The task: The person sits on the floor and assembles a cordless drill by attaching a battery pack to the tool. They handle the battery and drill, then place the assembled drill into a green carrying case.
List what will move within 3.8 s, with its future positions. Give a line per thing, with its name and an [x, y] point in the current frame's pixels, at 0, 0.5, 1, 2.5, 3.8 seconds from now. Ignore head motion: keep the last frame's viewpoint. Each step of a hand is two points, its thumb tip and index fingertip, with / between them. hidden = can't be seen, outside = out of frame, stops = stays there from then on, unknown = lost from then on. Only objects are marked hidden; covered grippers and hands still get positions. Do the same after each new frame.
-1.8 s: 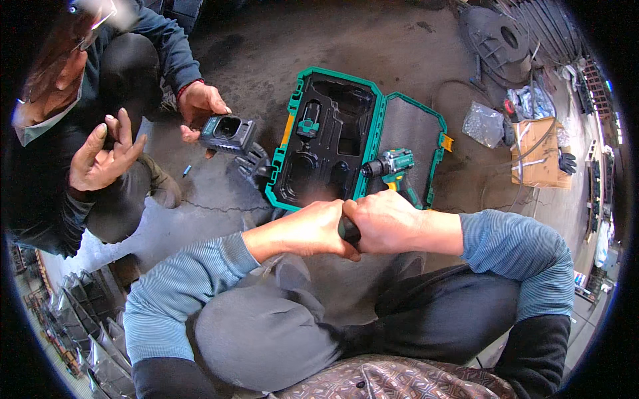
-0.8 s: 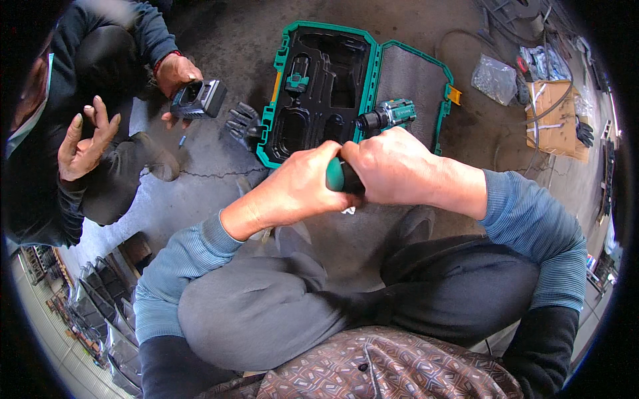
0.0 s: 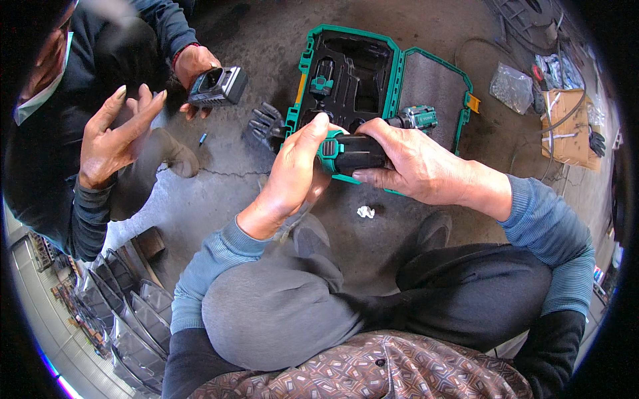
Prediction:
green and black cordless drill: [418, 120] [418, 120] [418, 120] [418, 120] [417, 139]
black and green battery pack: [352, 153] [348, 147] [353, 148] [372, 143] [362, 157]
left hand: [320, 116]/[346, 140] [306, 130]/[320, 146] [301, 167]/[304, 155] [359, 172]/[359, 131] [361, 168]/[363, 165]
right hand: [360, 180]/[363, 139] [357, 173]/[360, 134] [370, 172]/[364, 133] [371, 156]/[367, 130] [418, 135]/[408, 105]

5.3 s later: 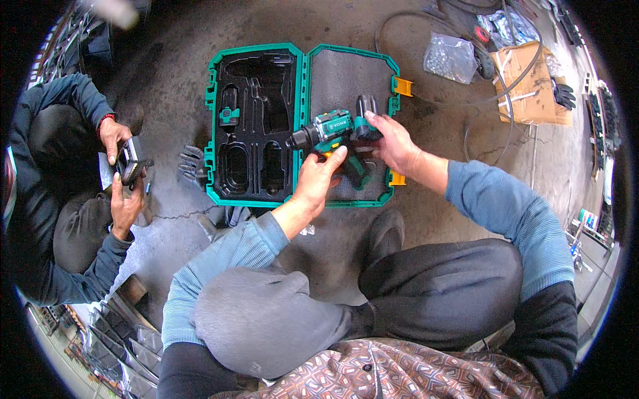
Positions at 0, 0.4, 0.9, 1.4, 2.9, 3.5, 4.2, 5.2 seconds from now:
green and black cordless drill: [332, 138] [280, 153] [207, 166] [201, 158] [168, 171] [162, 174] [176, 165] [180, 165]
black and green battery pack: [366, 119] [363, 114] [300, 156] [289, 148] [196, 213] [211, 202] [233, 186] [243, 190]
left hand: [341, 149]/[339, 150] [264, 151]/[294, 148] [196, 174]/[226, 152] [222, 185]/[203, 163] [157, 173]/[180, 151] [158, 180]/[170, 150] [182, 169]/[196, 144] [174, 164]/[193, 146]
right hand: [367, 114]/[359, 122] [374, 118]/[361, 114] [303, 172]/[302, 136] [289, 165]/[289, 125] [197, 208]/[209, 211] [214, 174]/[223, 208] [232, 192]/[250, 178] [260, 206]/[246, 165]

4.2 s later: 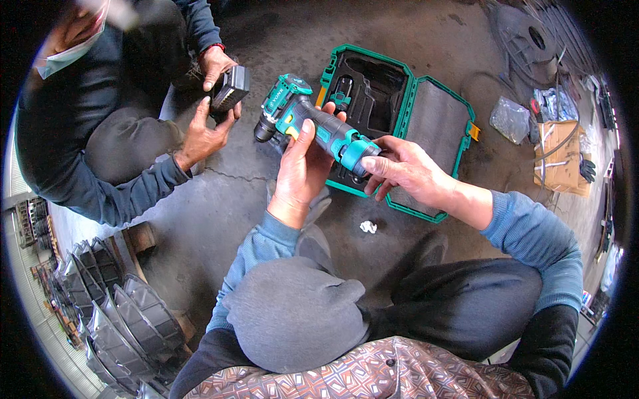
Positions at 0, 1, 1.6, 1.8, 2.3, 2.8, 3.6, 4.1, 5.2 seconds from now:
green and black cordless drill: [300, 115] [293, 118] [293, 118] [294, 117] [303, 118] [296, 120] [295, 121] [296, 109] [283, 102]
left hand: [304, 120]/[319, 107] [286, 115]/[305, 109] [292, 114]/[310, 107] [295, 113]/[312, 109] [306, 114]/[326, 112] [308, 115]/[318, 113] [298, 115]/[312, 110] [304, 112]/[314, 100] [298, 105]/[307, 96]
right hand: [367, 155]/[363, 155] [377, 178]/[371, 141] [371, 176]/[370, 135] [370, 178]/[367, 133] [364, 174]/[362, 124] [358, 173]/[366, 125] [362, 166]/[369, 126] [362, 141]/[360, 150] [348, 158]/[352, 144]

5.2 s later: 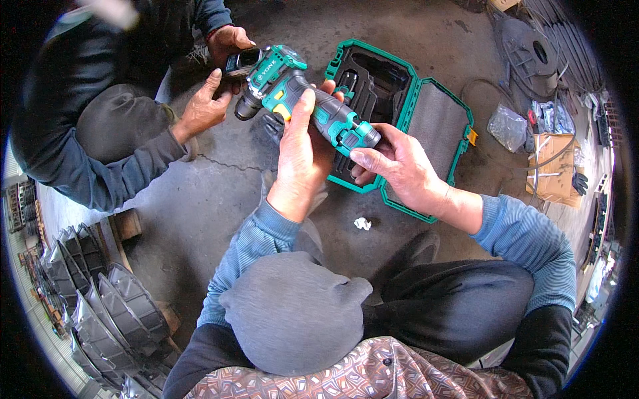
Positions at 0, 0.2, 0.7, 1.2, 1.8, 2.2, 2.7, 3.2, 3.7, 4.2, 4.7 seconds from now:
green and black cordless drill: [291, 90] [289, 85] [280, 81] [276, 83] [269, 91] [270, 91] [274, 92] [269, 93] [272, 93] [265, 95] [264, 93]
black and green battery pack: [354, 137] [347, 135] [350, 144] [355, 168] [354, 142] [366, 154] [363, 147] [352, 144] [346, 140] [331, 122] [330, 110]
left hand: [307, 94]/[315, 86] [304, 86]/[317, 82] [294, 80]/[307, 77] [254, 80]/[287, 75] [238, 85]/[276, 74] [243, 89]/[283, 80] [246, 89]/[286, 81] [242, 89]/[274, 78] [242, 91]/[281, 80] [263, 85]/[297, 80] [275, 82]/[309, 79]
right hand: [354, 151]/[357, 138] [342, 153]/[353, 134] [347, 169]/[347, 146] [376, 191]/[364, 137] [378, 168]/[378, 113] [394, 183]/[375, 122] [389, 167]/[374, 123] [382, 146]/[365, 118] [371, 165]/[359, 110] [348, 148]/[332, 108] [333, 141]/[343, 88]

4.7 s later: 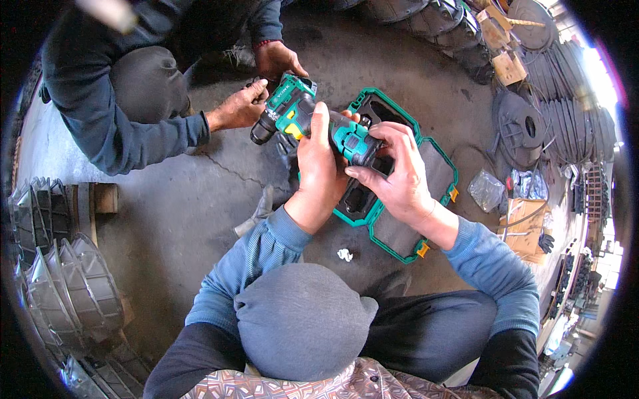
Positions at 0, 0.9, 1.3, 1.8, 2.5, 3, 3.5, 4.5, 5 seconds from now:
green and black cordless drill: [300, 113] [314, 127] [317, 127] [318, 128] [324, 135] [336, 145] [340, 162] [414, 185] [411, 197]
black and green battery pack: [358, 146] [353, 157] [356, 159] [354, 161] [354, 167] [359, 183] [362, 203] [426, 228] [404, 241]
left hand: [314, 107]/[341, 114] [335, 124]/[341, 133] [336, 125]/[341, 131] [339, 126]/[344, 133] [336, 128]/[342, 135] [349, 145]/[357, 154] [352, 164]/[356, 171] [373, 204]/[371, 196] [338, 205]/[343, 191]
right hand: [352, 172]/[375, 130] [357, 165]/[353, 162] [332, 265]/[346, 268] [343, 225]/[347, 237] [372, 172]/[356, 191] [372, 174]/[356, 182] [363, 192]/[352, 199] [433, 220]/[419, 222] [414, 234]/[403, 232]

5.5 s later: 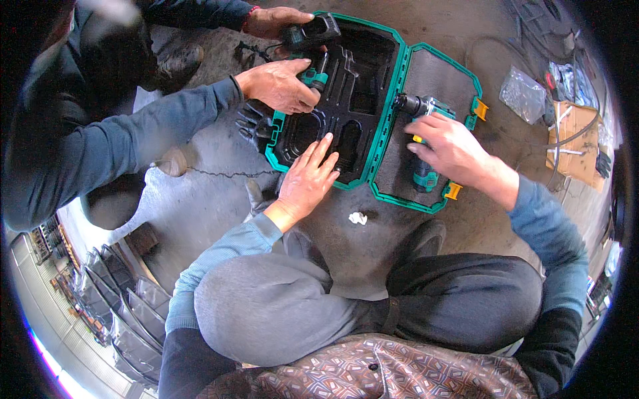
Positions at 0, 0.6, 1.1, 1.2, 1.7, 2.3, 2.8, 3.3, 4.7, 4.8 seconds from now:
left hand: [333, 175]/[333, 156] [341, 181]/[339, 157] [341, 179]/[338, 155] [341, 179]/[338, 155] [341, 178]/[337, 155] [344, 176]/[340, 155] [345, 173]/[342, 155] stops
right hand: [410, 149]/[409, 133] [356, 131]/[345, 107] [358, 130]/[345, 108] [358, 130]/[345, 108] [360, 128]/[344, 107] [363, 128]/[347, 106] stops

